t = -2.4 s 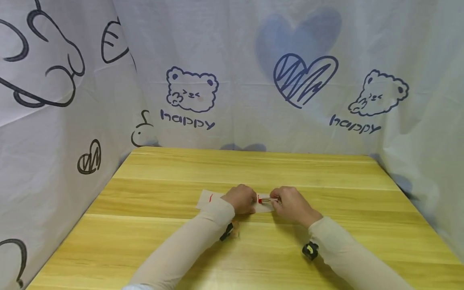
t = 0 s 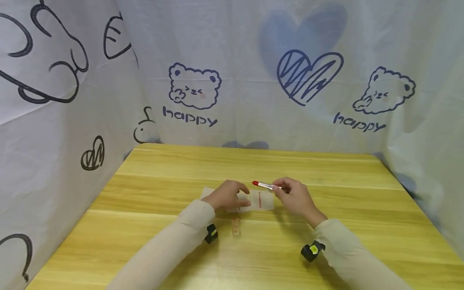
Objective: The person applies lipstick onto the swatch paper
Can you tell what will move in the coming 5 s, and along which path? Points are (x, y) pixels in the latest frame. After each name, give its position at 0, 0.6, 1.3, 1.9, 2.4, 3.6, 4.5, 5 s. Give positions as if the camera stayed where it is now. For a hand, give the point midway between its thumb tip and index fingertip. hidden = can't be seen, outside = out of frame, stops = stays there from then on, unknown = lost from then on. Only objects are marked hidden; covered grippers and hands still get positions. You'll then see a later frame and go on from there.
red lipstick in silver tube: (268, 186) (254, 184) (246, 187) (244, 187) (245, 190) (248, 190) (257, 192) (261, 197)
left hand: (248, 196) (247, 185) (244, 180) (242, 180) (239, 183) (238, 182) (236, 190) (230, 207)
right hand: (268, 185) (256, 182) (252, 184) (250, 185) (244, 185) (246, 189) (257, 191) (261, 197)

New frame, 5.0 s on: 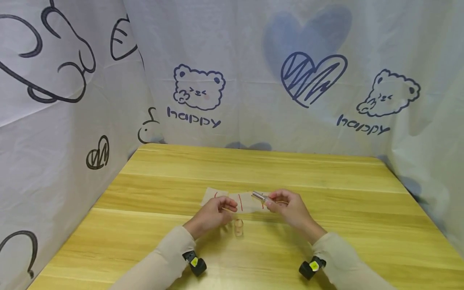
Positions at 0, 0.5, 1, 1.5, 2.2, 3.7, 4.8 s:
red lipstick in silver tube: (264, 198) (264, 201) (264, 202) (262, 201) (260, 202) (255, 211) (257, 208)
clear lipstick cap: (239, 227) (239, 227) (238, 227) (238, 226) (234, 214) (240, 210) (249, 204)
left hand: (233, 208) (240, 221) (241, 227) (240, 221) (239, 214) (248, 208) (243, 199)
right hand: (264, 198) (263, 201) (263, 201) (263, 200) (261, 199) (256, 205) (257, 205)

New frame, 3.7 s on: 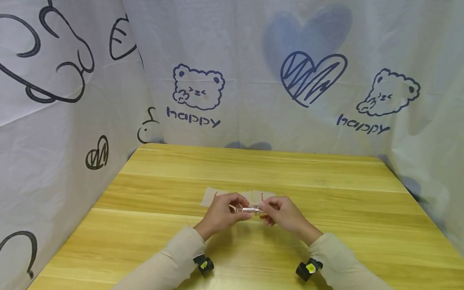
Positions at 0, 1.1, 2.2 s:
clear lipstick cap: (240, 209) (248, 203) hidden
left hand: (248, 207) (243, 199) unknown

